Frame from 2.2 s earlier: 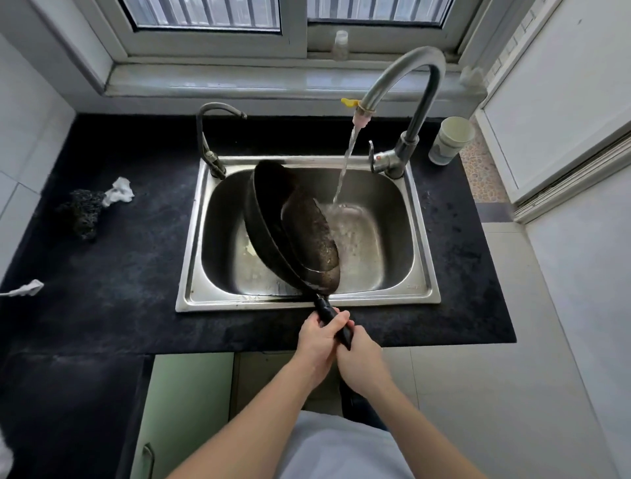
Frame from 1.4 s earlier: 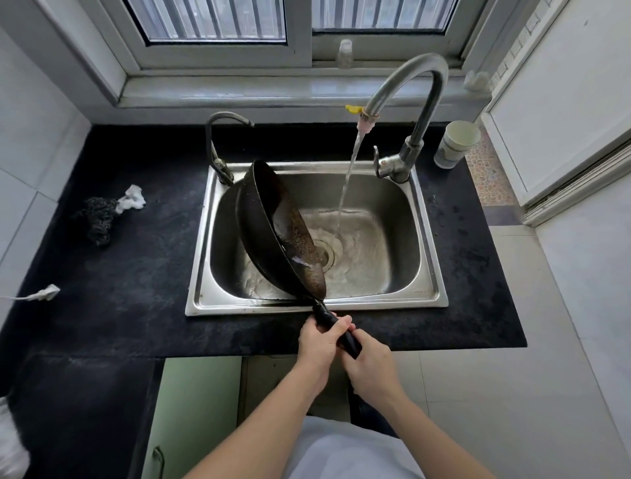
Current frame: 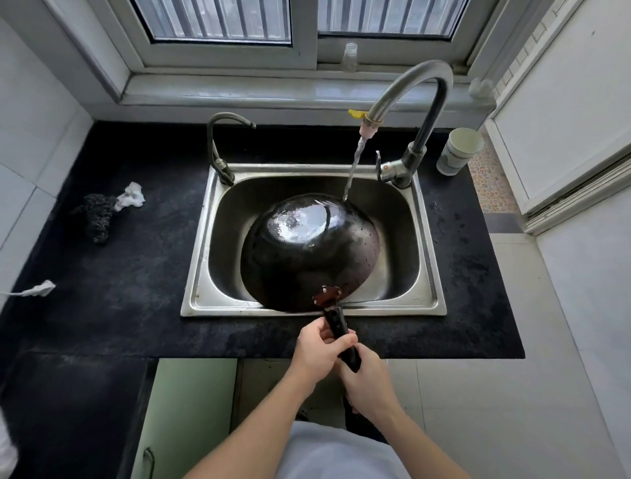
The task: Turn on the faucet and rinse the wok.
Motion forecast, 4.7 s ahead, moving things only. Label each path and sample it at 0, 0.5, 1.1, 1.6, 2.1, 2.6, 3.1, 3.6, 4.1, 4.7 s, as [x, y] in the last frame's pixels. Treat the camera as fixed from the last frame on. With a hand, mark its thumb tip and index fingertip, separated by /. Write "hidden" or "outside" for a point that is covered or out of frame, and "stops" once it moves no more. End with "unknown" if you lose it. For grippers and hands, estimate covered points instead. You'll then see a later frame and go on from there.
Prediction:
dark wok with black handle: [310, 253] [331, 244] [322, 228] [331, 203] [340, 186] [341, 179] [345, 166] [357, 169] [320, 181] [320, 212]
left hand: [354, 337]/[347, 326] [369, 331]/[366, 323] [370, 322]/[371, 314] [379, 295]/[377, 290] [388, 270]/[388, 265] [389, 257]/[387, 253] [394, 245]/[391, 240] [405, 248]/[402, 242] [378, 257]/[375, 253] [368, 299]/[367, 292]
right hand: [334, 360]/[333, 352] [351, 357]/[354, 344] [361, 347]/[364, 327] [367, 319]/[375, 286] [378, 297]/[379, 280] [380, 284]/[380, 272] [385, 273]/[385, 264] [397, 274]/[396, 266] [371, 282]/[372, 270] [356, 324]/[363, 296]

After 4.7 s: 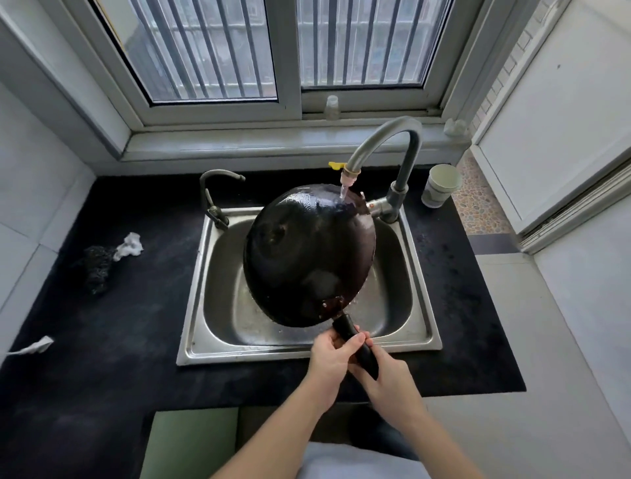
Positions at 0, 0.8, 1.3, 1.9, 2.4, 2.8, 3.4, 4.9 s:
dark wok with black handle: [310, 255] [334, 287] [339, 275] [342, 276] [344, 273] [358, 270] [349, 269] [326, 275]
left hand: [360, 340]/[359, 332] [366, 382]/[369, 364] [380, 364]/[382, 360] [391, 360]/[392, 356] [389, 355]/[389, 361] [390, 349]/[391, 356] [382, 346]/[386, 353] [370, 355]/[379, 361]
right hand: [350, 366]/[356, 336] [346, 412]/[349, 399] [351, 402]/[352, 400] [365, 400]/[366, 398] [367, 380]/[369, 392] [368, 376]/[367, 390] [360, 373]/[361, 387] [352, 385]/[351, 388]

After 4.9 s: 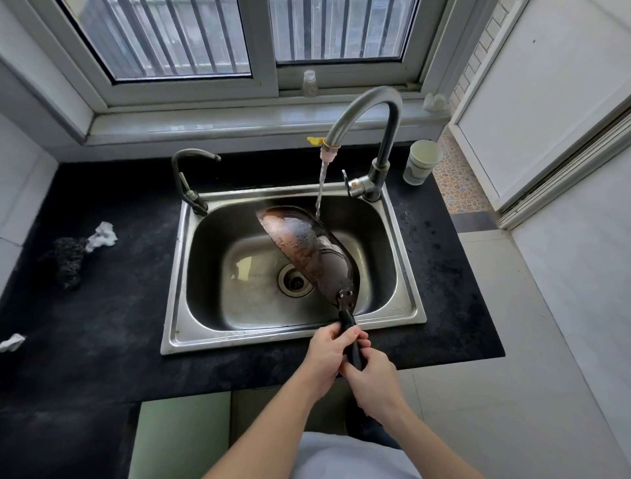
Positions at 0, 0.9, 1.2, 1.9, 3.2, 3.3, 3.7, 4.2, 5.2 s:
dark wok with black handle: [310, 255] [276, 253] [277, 257] [287, 261] [297, 249] [297, 249] [297, 250] [293, 251] [292, 258]
left hand: [357, 330]/[366, 335] [340, 336]/[349, 331] [337, 340]/[338, 339] [337, 350]/[334, 350] [331, 342]/[329, 345] [330, 343]/[329, 346] [329, 342]/[328, 346] [331, 341]/[330, 346] [339, 353]/[339, 354]
right hand: [340, 360]/[339, 363] [318, 376]/[325, 381] [316, 373]/[316, 380] [318, 384]/[317, 390] [337, 176]/[354, 186] [338, 171]/[356, 179] [351, 165]/[365, 176] [329, 324]/[345, 311] [318, 377]/[317, 383]

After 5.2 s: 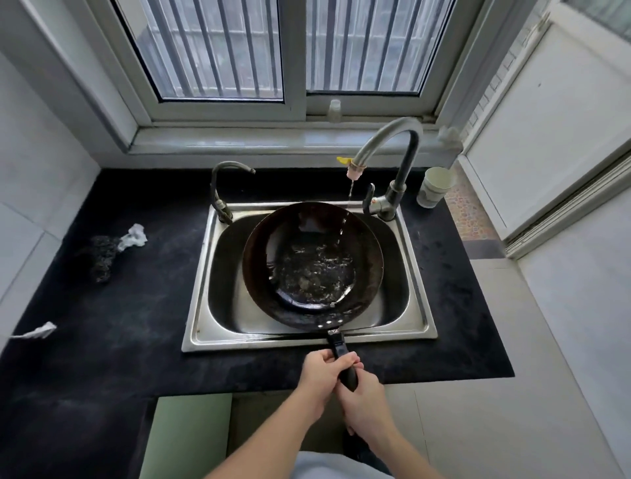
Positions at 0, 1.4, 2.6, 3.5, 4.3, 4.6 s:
dark wok with black handle: [314, 267] [298, 275] [288, 269] [277, 272] [292, 252] [310, 260]
left hand: [355, 360]/[354, 361] [350, 356]/[353, 359] [340, 354]/[339, 353] [340, 341]/[338, 342] [342, 348]/[342, 341] [347, 348]/[343, 344]
right hand: [334, 383]/[332, 388] [336, 379]/[341, 395] [328, 402]/[329, 400] [341, 370]/[346, 361] [331, 382]/[339, 384] [333, 380]/[340, 385]

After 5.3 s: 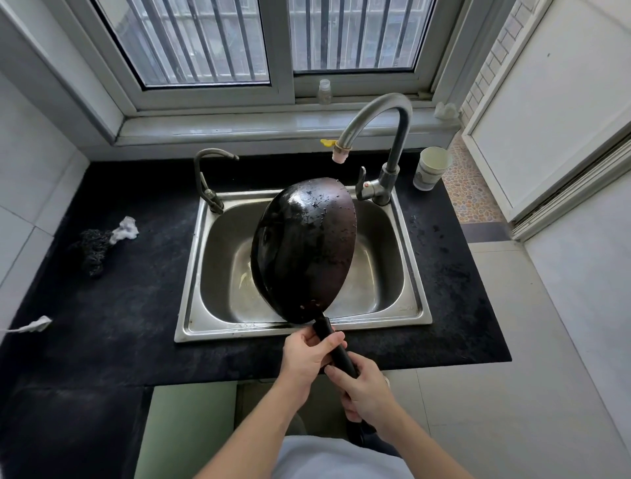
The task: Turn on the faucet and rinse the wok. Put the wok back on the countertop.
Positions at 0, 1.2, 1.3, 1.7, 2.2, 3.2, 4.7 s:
dark wok with black handle: [304, 251] [287, 244] [285, 249] [274, 264] [306, 254] [288, 332] hidden
left hand: [340, 338]/[335, 333] [333, 337]/[338, 337] [333, 335]/[343, 338] [336, 348]/[340, 342] [346, 352]/[351, 347] [385, 384]/[380, 379] unknown
right hand: [324, 371]/[331, 375] [329, 375]/[329, 375] [331, 376]/[332, 372] [325, 381]/[336, 375] [320, 387]/[326, 393] [402, 446]/[413, 444] unknown

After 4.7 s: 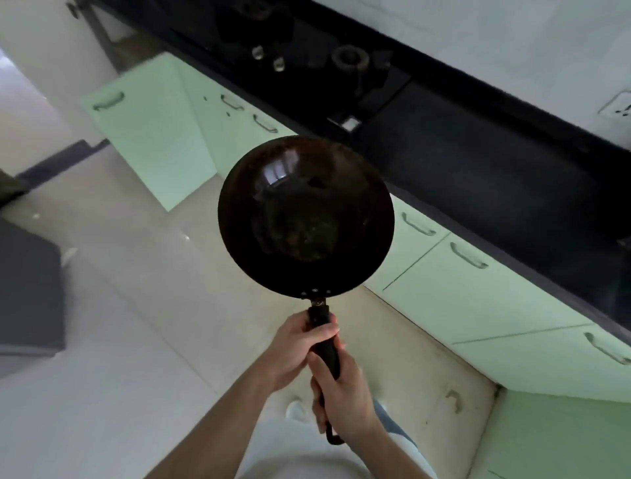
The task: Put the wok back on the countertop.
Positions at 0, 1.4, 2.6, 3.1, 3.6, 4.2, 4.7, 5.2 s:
dark wok with black handle: [306, 217] outside outside outside outside outside outside outside
left hand: [336, 330]/[337, 329] [39, 142]/[46, 142] outside outside outside outside outside outside
right hand: [313, 359]/[314, 373] [29, 162]/[32, 167] outside outside outside outside outside outside

